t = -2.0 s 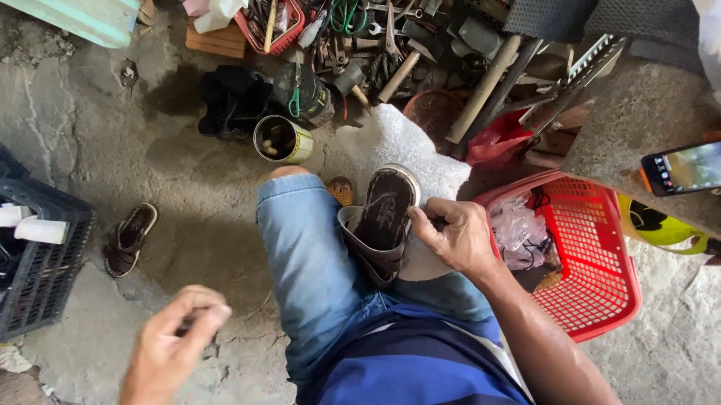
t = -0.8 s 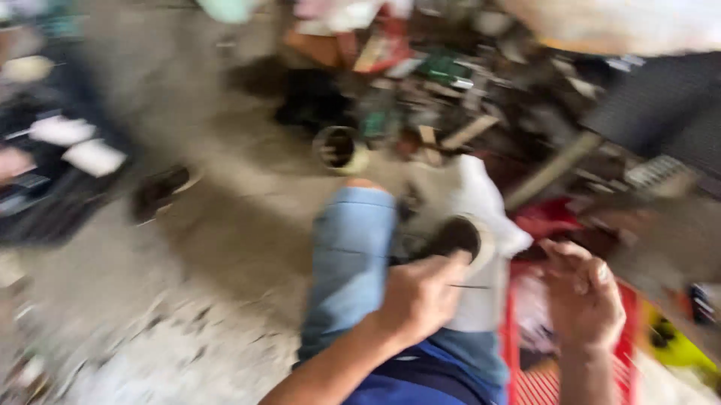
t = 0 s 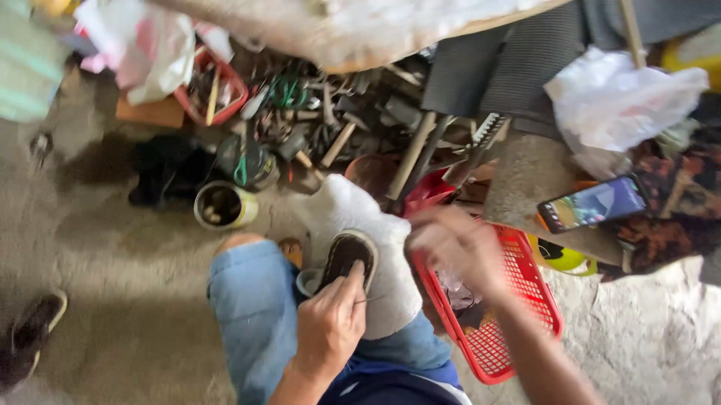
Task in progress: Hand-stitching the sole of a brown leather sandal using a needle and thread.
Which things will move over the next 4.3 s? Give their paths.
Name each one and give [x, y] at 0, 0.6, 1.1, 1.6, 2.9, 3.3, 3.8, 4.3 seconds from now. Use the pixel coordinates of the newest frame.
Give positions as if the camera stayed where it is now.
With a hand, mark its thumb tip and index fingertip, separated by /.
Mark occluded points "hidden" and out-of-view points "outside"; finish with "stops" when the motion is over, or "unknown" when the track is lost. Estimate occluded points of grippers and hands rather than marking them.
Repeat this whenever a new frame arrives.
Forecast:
brown leather sandal: [344, 272] [344, 276] [351, 285] [377, 303] [386, 292] [376, 299] [354, 338] [347, 324]
stitching awl needle: [363, 300] [359, 304] [344, 299] hidden [380, 258] [369, 258] [303, 290] [305, 280]
left hand: [353, 281]/[361, 263] [345, 293]/[357, 266] [333, 297]/[344, 274] [352, 315]/[360, 280] [367, 293]/[379, 258] [350, 293]/[367, 258] [282, 319]/[300, 295] [285, 309]/[301, 282]
right hand: [426, 231]/[411, 228] [453, 133]/[444, 123] [371, 281]/[395, 288] [410, 248]/[409, 273] [398, 267]/[404, 278] [382, 285]/[398, 277] [319, 310]/[344, 295] [322, 314]/[333, 288]

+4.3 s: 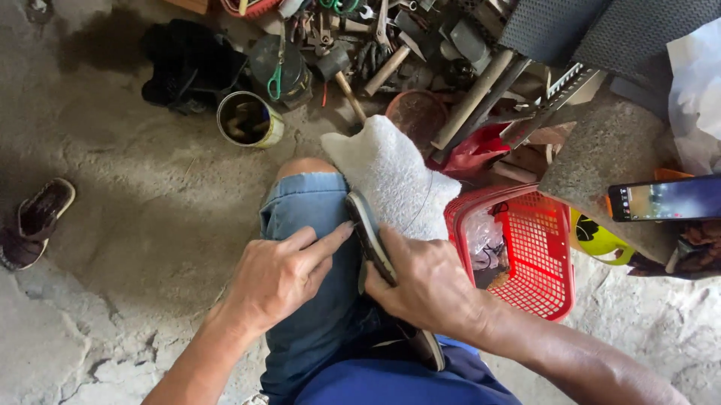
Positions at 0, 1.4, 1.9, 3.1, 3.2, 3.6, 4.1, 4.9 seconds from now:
brown leather sandal: [394, 281] [401, 300] [365, 300] [372, 308] stops
thin sewing thread: [421, 205] hidden hidden [392, 228] hidden hidden hidden hidden
left hand: [327, 253]/[349, 228] [342, 248]/[360, 227] [329, 240]/[341, 222] [334, 243]/[345, 245] [334, 243]/[346, 244] [337, 245]/[343, 248] [351, 247]/[341, 254] [343, 249]/[341, 255]
right hand: [368, 266]/[383, 240] [367, 258]/[395, 254] [358, 258]/[375, 238] [401, 237]/[392, 224] [395, 234]/[384, 220] [388, 258]/[375, 229] [412, 233]/[396, 243] [393, 226]/[382, 214]

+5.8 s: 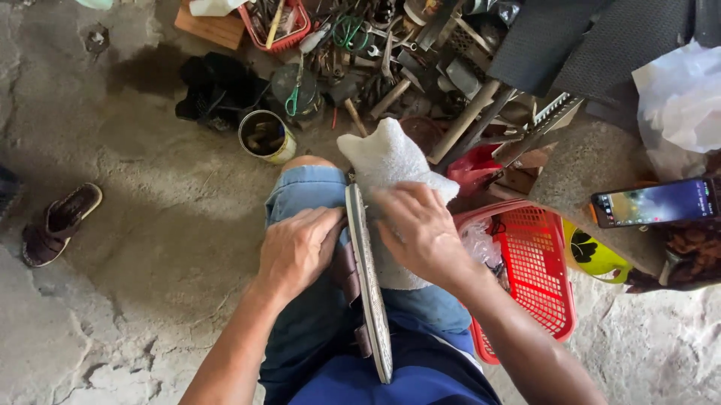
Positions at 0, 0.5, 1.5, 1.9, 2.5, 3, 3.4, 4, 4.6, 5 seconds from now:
brown leather sandal: [365, 283] [369, 281] [374, 268] [377, 271] [370, 277] [376, 277] [379, 274] [364, 262] [371, 257] [373, 258]
left hand: [337, 221]/[339, 229] [339, 221]/[336, 231] [343, 224]/[352, 209] [349, 215]/[353, 219] [340, 217]/[343, 228] [354, 218]/[335, 226] [355, 217]/[330, 226] [339, 206]/[336, 214] [334, 223]/[332, 225] [337, 211]/[341, 215]
right hand: [383, 224]/[373, 206] [410, 246]/[395, 241] [389, 208]/[383, 199] [382, 215]/[376, 206] [385, 215]/[376, 197] [396, 207]/[352, 182] [390, 214]/[354, 185] [394, 208]/[376, 204] [355, 233]/[373, 214] [363, 233]/[383, 217]

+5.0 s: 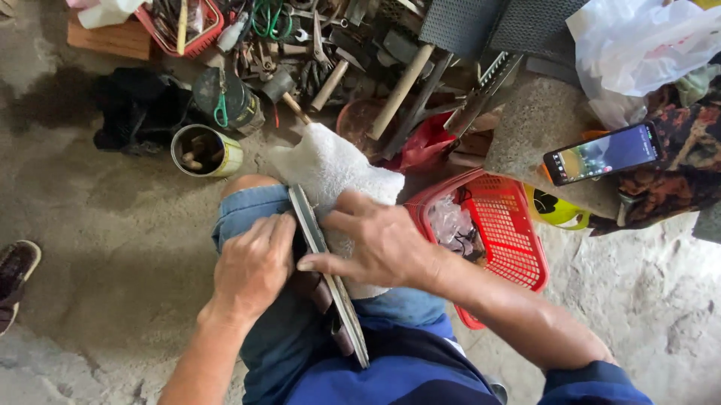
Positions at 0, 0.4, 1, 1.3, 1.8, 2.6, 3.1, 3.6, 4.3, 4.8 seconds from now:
brown leather sandal: [328, 277] [326, 283] [327, 287] [326, 287] [312, 283] [302, 294] [319, 304] [327, 299] [329, 298] [331, 303]
thin sewing thread: hidden [352, 202] [399, 214] [425, 220] [377, 213] [387, 216] [420, 224] hidden hidden hidden
left hand: [283, 232]/[289, 235] [279, 233]/[287, 239] [274, 247]/[284, 246] [273, 243]/[280, 247] [261, 251]/[269, 237] [252, 260]/[259, 251] [268, 258]/[280, 263] [273, 254]/[282, 264] [283, 246]/[290, 256] [294, 246]/[286, 259]
right hand: [305, 263]/[329, 233] [389, 196]/[404, 202] [322, 208]/[322, 205] [335, 205]/[332, 202] [478, 152]/[490, 128] [316, 246]/[314, 232] [331, 205]/[331, 216] [325, 232]/[323, 226] [329, 235]/[317, 219] [344, 219]/[293, 213]

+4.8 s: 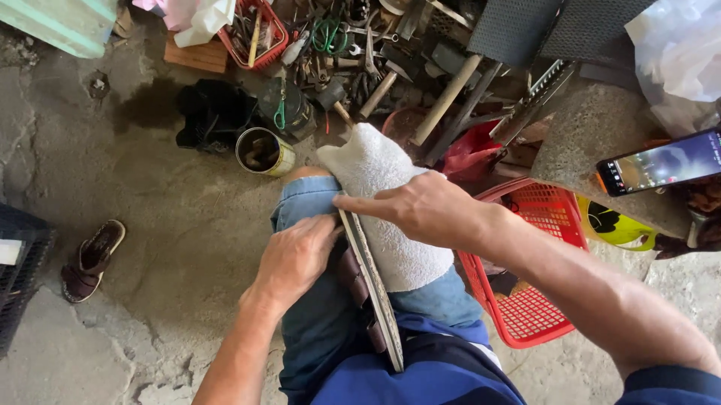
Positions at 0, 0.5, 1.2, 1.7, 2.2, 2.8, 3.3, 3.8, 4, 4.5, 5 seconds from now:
brown leather sandal: [368, 283] [379, 278] [380, 270] [377, 267] [417, 273] [422, 277] [424, 276] [423, 276] [407, 273] [374, 272] [364, 270]
stitching awl needle: hidden [324, 226] [318, 235] hidden hidden hidden [384, 218] [371, 222] [269, 266] [135, 287] [333, 213]
thin sewing thread: hidden hidden [333, 220] [345, 207] [358, 193] [371, 199] [382, 205] [349, 222] [334, 230] hidden hidden
left hand: [338, 228]/[330, 240] [344, 233]/[304, 241] [325, 235]/[313, 254] [320, 228]/[319, 221] [352, 200]/[355, 199] [395, 238]/[391, 248] [374, 214]/[372, 206] [376, 228]/[372, 236] [290, 272]/[297, 278] [149, 293]/[144, 282] [313, 214]/[315, 221]
right hand: [386, 205]/[340, 196] [380, 201]/[341, 193] [407, 265]/[392, 220] [380, 286]/[390, 213] [433, 267]/[415, 222] [446, 271]/[431, 229] [447, 271]/[434, 229] [442, 269]/[431, 227] [425, 271]/[421, 224] [387, 256]/[387, 220] [463, 253]/[475, 275]

